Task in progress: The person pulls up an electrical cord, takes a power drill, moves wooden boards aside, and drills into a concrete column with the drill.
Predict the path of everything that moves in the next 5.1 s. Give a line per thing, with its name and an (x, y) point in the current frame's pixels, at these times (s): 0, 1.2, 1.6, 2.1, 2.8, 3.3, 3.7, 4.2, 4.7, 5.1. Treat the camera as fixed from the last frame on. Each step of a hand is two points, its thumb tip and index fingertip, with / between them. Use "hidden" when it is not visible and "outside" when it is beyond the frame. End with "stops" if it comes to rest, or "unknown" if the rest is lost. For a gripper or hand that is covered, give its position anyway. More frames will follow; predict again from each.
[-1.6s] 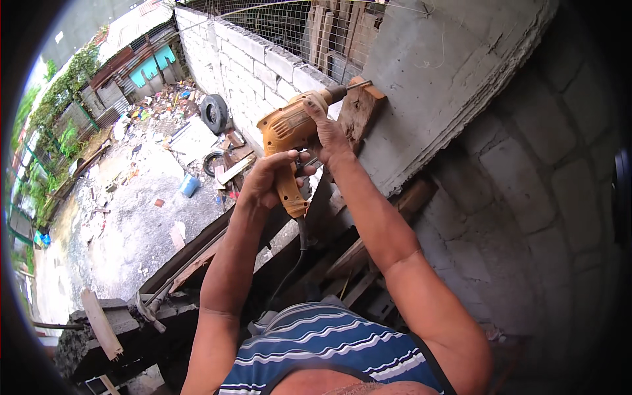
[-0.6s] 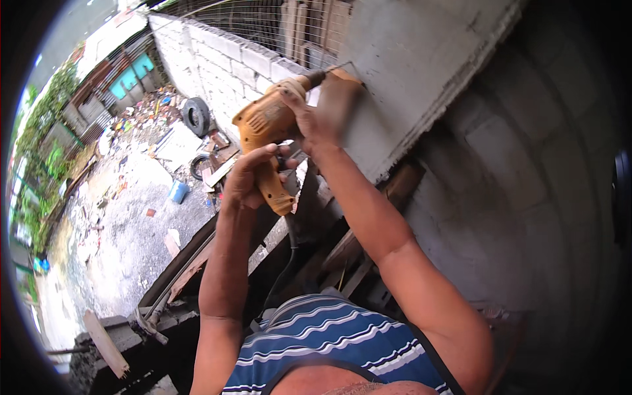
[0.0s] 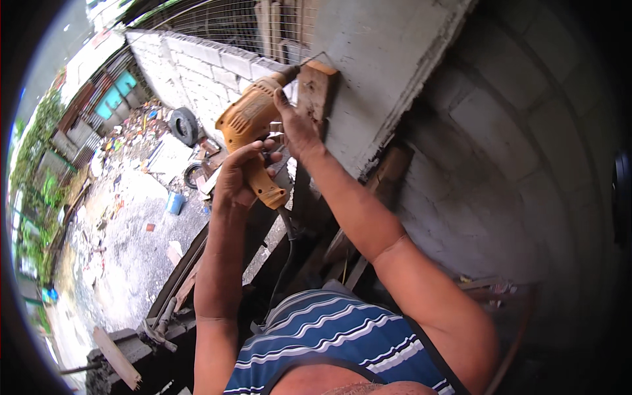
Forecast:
yellow corded power drill: (249, 117) (249, 111) (249, 110) (247, 109) (247, 108) (249, 113) (252, 116) (255, 116) (254, 118) (247, 130)
left hand: (261, 141)/(269, 132) (260, 133)/(269, 122) (260, 134)/(269, 124) (260, 132)/(268, 128) (260, 130)/(266, 127) (259, 133)/(265, 139) (263, 147)/(273, 135) (267, 146)/(277, 136) (268, 147)/(278, 137) (250, 166)/(261, 147)
right hand: (282, 91)/(274, 99) (428, 27)/(454, 38) (428, 29)/(455, 37) (428, 29)/(455, 41) (429, 29)/(455, 42) (431, 29)/(451, 44) (432, 30)/(454, 46) (433, 31)/(453, 43) (434, 31)/(453, 44) (423, 27)/(449, 43)

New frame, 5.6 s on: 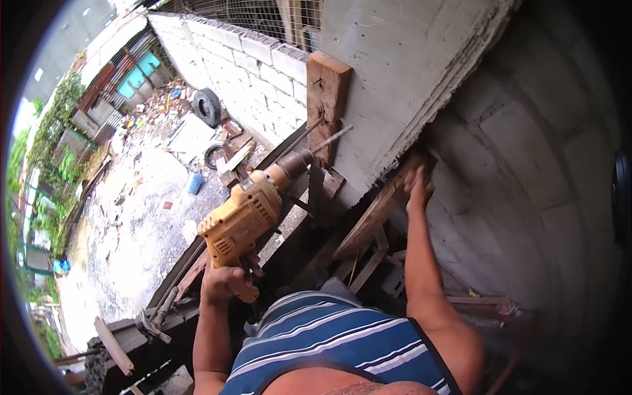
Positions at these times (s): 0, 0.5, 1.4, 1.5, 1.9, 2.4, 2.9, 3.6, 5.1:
yellow corded power drill: (242, 217) (245, 216) (193, 234) (194, 234) (174, 228) (171, 238) (155, 293) (131, 310) (113, 393)
long thick wooden plank: (383, 207) (386, 202) (382, 221) (382, 220) (435, 201) (422, 229) (379, 195) (234, 193) (195, 255)
left hand: (238, 272)/(248, 238) (248, 269)/(252, 239) (210, 275)/(206, 251) (210, 273)/(206, 249) (186, 270)/(190, 247) (183, 282)/(188, 248) (171, 340)/(174, 296) (162, 365)/(142, 313) outside/(121, 388)
right hand: (420, 165)/(415, 174) (414, 180)/(420, 177) (387, 215)/(397, 210) (385, 214)/(394, 210) (430, 218)/(440, 208) (483, 217)/(480, 206) (521, 200)/(512, 182) (402, 166)/(375, 140) (278, 228)/(250, 203)

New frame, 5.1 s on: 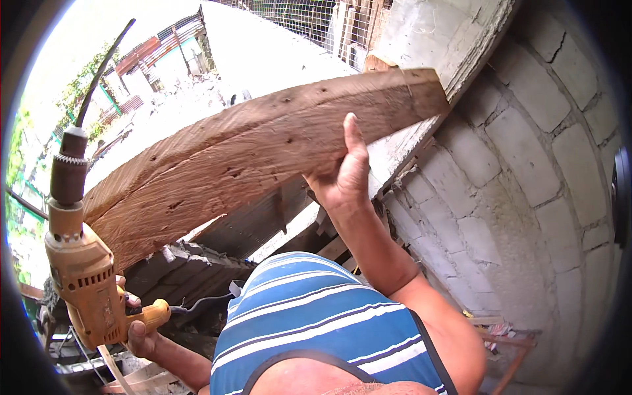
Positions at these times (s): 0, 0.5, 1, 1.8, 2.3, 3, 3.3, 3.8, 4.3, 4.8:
yellow corded power drill: (87, 281) (87, 275) (100, 251) (95, 247) (86, 283) (60, 282) (62, 271) (60, 247) (184, 206) (250, 179)
long thick wooden plank: (262, 146) (235, 131) (233, 129) (239, 128) (262, 150) (269, 162) (274, 157) (371, 162) (461, 179) (423, 193)
left hand: (134, 322)/(98, 284) (134, 318)/(101, 278) (142, 303)/(110, 259) (135, 300)/(112, 258) (131, 348)/(118, 308) (123, 355)/(111, 324) (119, 337)/(113, 310) (103, 321)/(109, 303) (182, 259)/(181, 236) (259, 214)/(241, 200)
right hand: (353, 113)/(327, 109) (309, 79)/(299, 80) (305, 73)/(295, 75) (319, 78)/(307, 77) (382, 108)/(359, 82) (424, 130)/(399, 89) (441, 145)/(422, 100) (558, 173)/(554, 135) (504, 168)/(506, 166) (413, 198)/(418, 203)

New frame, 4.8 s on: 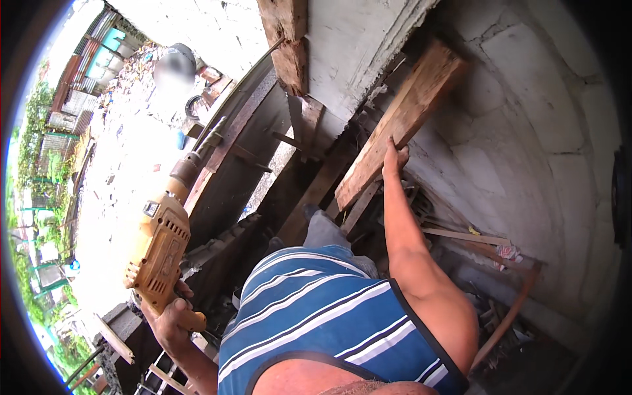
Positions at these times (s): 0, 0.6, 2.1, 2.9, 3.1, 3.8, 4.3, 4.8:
yellow corded power drill: (158, 252) (172, 210) (167, 82) (176, 66) (176, 64) (167, 57) stops
long thick wooden plank: (400, 123) (394, 135) (366, 141) stops
left hand: (180, 305)/(165, 268) (194, 264)/(176, 237) (166, 121)/(187, 100) (185, 103)/(193, 101) (188, 101)/(197, 98) (185, 101)/(193, 96) (182, 103)/(194, 87) (181, 102)/(192, 99)
right hand: (388, 136)/(395, 139) (385, 147)/(388, 146) (177, 36)/(179, 48) unknown

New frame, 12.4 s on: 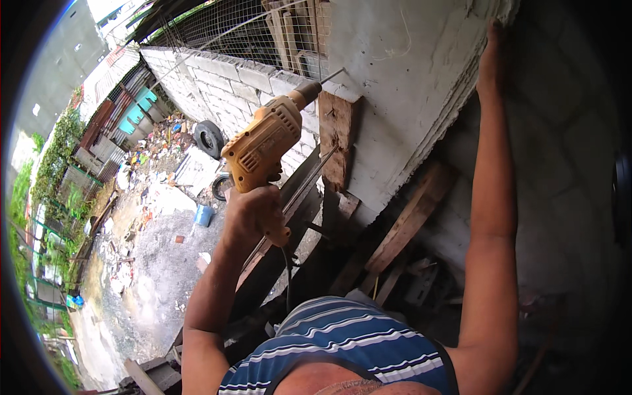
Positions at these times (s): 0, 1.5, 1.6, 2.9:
left hand: (272, 189)/(275, 183) (266, 177)/(274, 164) (262, 172)/(272, 161) (280, 184)/(278, 175)

